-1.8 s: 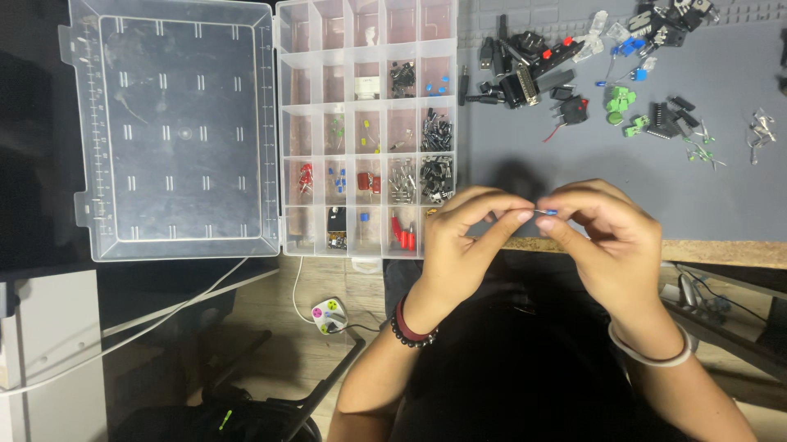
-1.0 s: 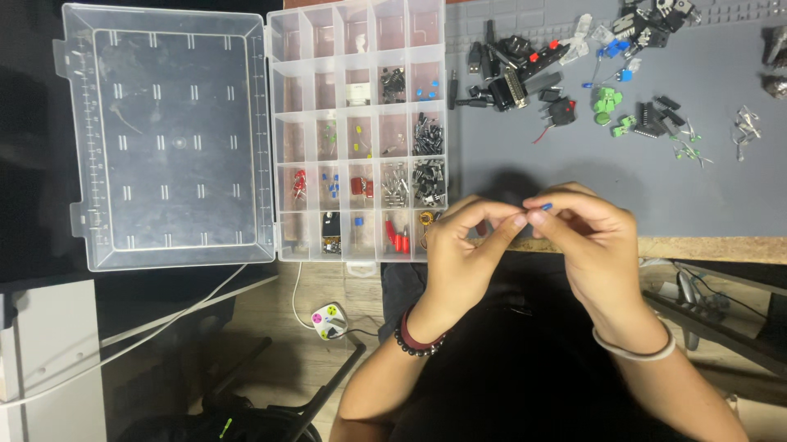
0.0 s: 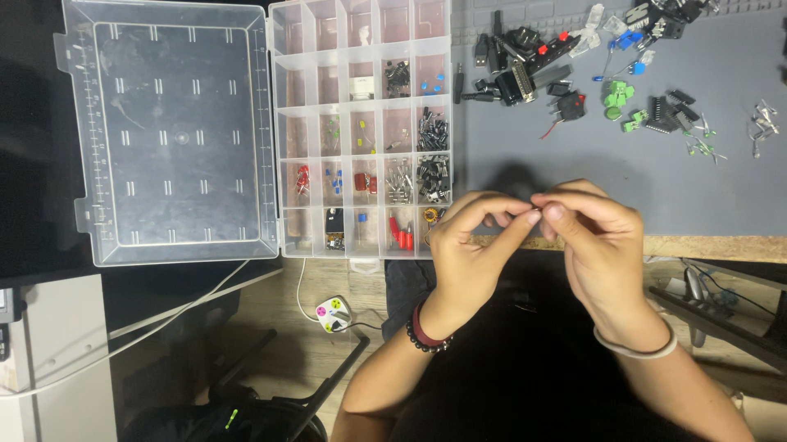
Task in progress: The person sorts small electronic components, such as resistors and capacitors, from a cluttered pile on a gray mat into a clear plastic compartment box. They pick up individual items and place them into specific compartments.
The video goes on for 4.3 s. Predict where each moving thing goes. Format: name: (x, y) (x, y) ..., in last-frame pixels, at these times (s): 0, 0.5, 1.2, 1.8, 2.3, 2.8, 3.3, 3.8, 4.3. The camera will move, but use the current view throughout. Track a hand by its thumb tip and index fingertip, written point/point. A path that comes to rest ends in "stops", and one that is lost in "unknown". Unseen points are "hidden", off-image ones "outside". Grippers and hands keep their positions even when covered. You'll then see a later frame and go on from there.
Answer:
blue LED: (541, 209) (544, 212) (543, 209) (539, 213) (543, 212) (545, 208) (530, 214) (505, 217) (469, 243)
left hand: (533, 213)/(527, 211) (534, 216)/(528, 214) (527, 213)/(532, 205) (523, 212)/(531, 209) (516, 216)/(525, 208) (511, 208)/(512, 205) (506, 210)/(503, 206) (491, 218)/(489, 214) (454, 240)/(463, 240)
right hand: (546, 208)/(540, 200) (551, 211)/(541, 207) (554, 206)/(551, 206) (546, 209)/(543, 211) (552, 209)/(544, 211) (533, 217)/(542, 200) (528, 219)/(520, 212) (514, 218)/(509, 212) (481, 238)/(476, 236)

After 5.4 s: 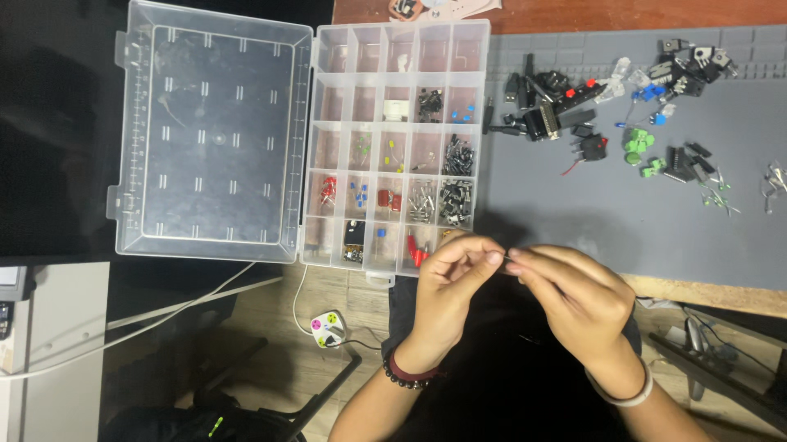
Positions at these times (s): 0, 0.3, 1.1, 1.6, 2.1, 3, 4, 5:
blue LED: (508, 258) (517, 257) (544, 255) (551, 260) (545, 250) hidden (455, 231) hidden
left hand: (500, 251)/(500, 245) (520, 264)/(523, 254) (530, 260)/(535, 253) (533, 260)/(543, 255) (521, 252)/(522, 247) (511, 261)/(517, 256) (445, 231)/(452, 233) (378, 199)/(371, 189)
right hand: (515, 258)/(512, 254) (530, 256)/(522, 259) (551, 255)/(547, 250) (561, 256)/(553, 251) (532, 265)/(544, 238) (536, 258)/(532, 257) (534, 249)/(535, 235) (629, 132)/(627, 122)

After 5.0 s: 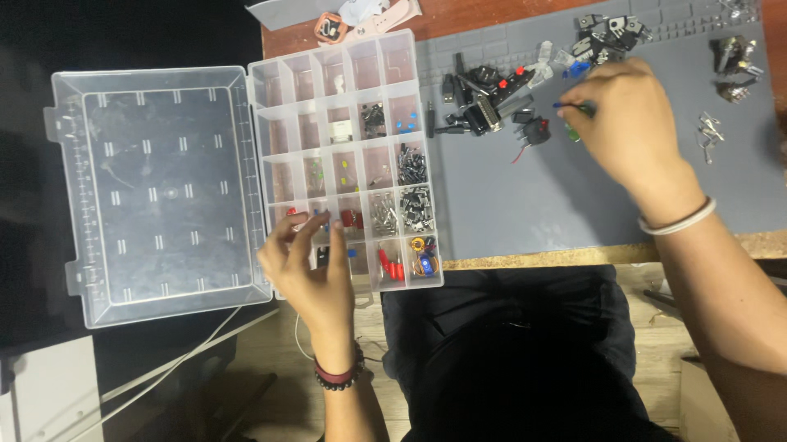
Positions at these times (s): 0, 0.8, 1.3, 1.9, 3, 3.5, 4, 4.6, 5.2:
blue LED: (558, 106) (514, 196) (485, 227) (478, 232) (491, 236) (474, 242) (483, 244) (486, 247) (483, 257)
left hand: (336, 224)/(326, 216) (479, 229)/(476, 203) (488, 232)/(483, 219) (476, 246)/(472, 228) (484, 247)/(490, 238) (465, 250)/(475, 248) (473, 252)/(479, 247) (485, 253)/(475, 244) (474, 260)/(476, 257)
right hand: (566, 111)/(562, 102) (526, 204)/(521, 197) (496, 218)/(486, 220) (477, 244)/(481, 208) (498, 235)/(490, 230) (483, 247)/(477, 232) (492, 238)/(490, 236) (495, 244)/(490, 239) (486, 248)/(484, 245)

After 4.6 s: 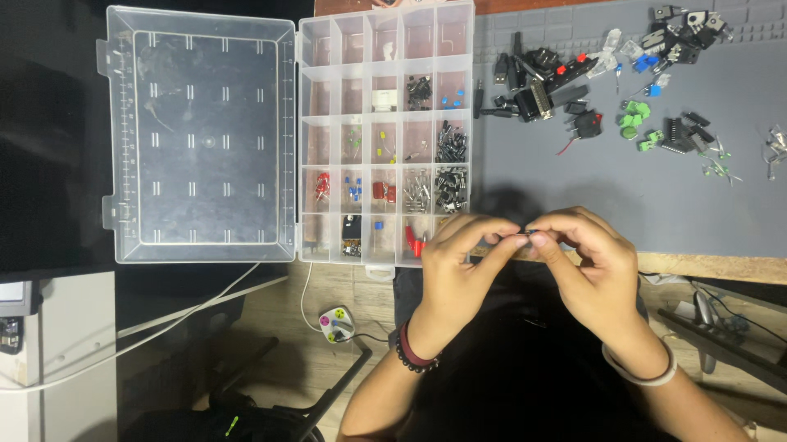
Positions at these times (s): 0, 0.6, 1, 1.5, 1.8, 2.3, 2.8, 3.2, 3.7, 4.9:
blue LED: (528, 232) (524, 241) (491, 221) (348, 182) hidden hidden hidden hidden hidden hidden
blue LED: (619, 68) (619, 68) (619, 68) (619, 68) (619, 68) (615, 69) (588, 142) (558, 222) (575, 242) (552, 242)
left hand: (523, 239)/(515, 229) (510, 245)/(514, 241) (480, 238)/(482, 234) (344, 187)/(339, 179) (347, 188)/(339, 180) (399, 199)/(395, 189) (443, 205)/(437, 192) (550, 230)/(553, 218) (560, 241)/(559, 240) (537, 245)/(543, 236)
right hand: (533, 232)/(529, 227) (524, 235)/(522, 231) (536, 235)/(541, 218) (615, 209)/(622, 193) (643, 162)/(645, 162) (617, 80)/(619, 68) (640, 112)/(631, 113) (564, 224)/(560, 224) (572, 255)/(578, 245) (554, 246)/(555, 240)

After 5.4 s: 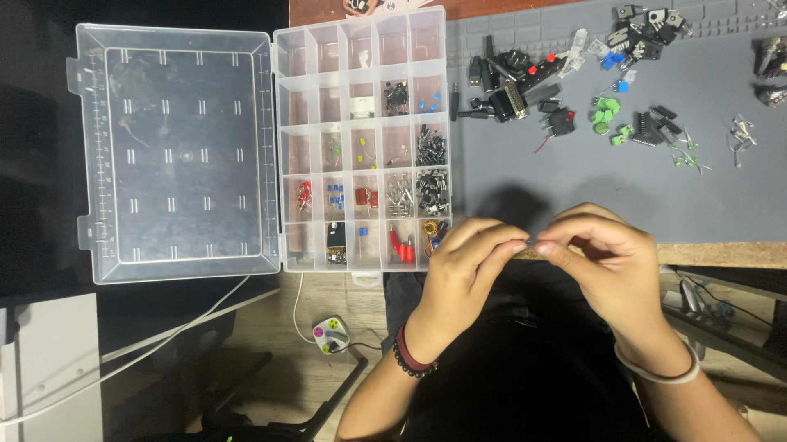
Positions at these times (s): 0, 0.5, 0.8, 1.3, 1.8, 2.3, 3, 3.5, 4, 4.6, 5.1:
blue LED: (531, 242) (535, 235) (533, 242) (537, 244) (541, 245) (545, 247) (527, 250) (513, 252) (465, 233) (333, 189) hidden
left hand: (516, 244)/(523, 235) (522, 241)/(526, 232) (524, 242)/(528, 234) (541, 240)/(548, 220) (535, 247)/(542, 236) (533, 245)/(539, 242) (531, 251)/(540, 242) (508, 249)/(511, 245) (449, 239)/(452, 236) (327, 189)/(327, 191) (349, 197)/(342, 193)
right hand: (536, 247)/(541, 243) (539, 230)/(549, 234) (532, 261)/(531, 258) (541, 240)/(527, 237) (544, 246)/(548, 242) (549, 250)/(551, 248) (550, 251)/(549, 247) (524, 249)/(522, 248) (504, 248)/(506, 230) unknown

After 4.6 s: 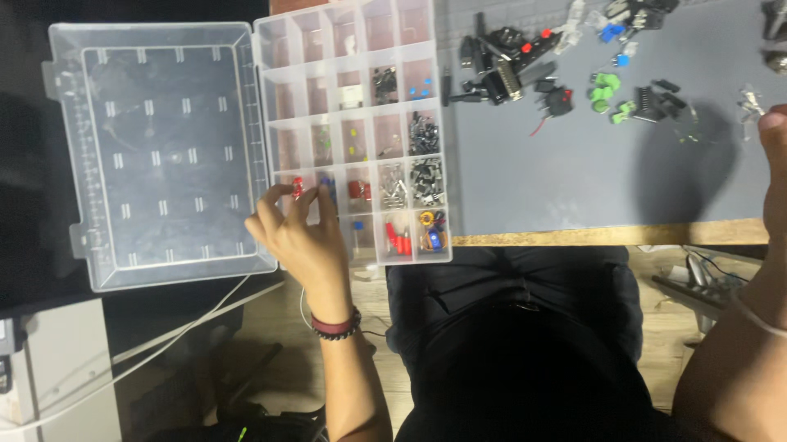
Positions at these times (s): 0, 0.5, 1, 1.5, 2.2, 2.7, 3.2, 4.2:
green LED: hidden (684, 136) (618, 161) (539, 191) (525, 208) (520, 216) (515, 219) (511, 220)
left hand: (319, 184)/(319, 186) (341, 191)/(334, 186) (398, 202)/(393, 198) (518, 219)/(514, 191) (510, 214)/(518, 208) (512, 217)/(514, 212) (508, 221)/(513, 219) (510, 225)/(512, 220)

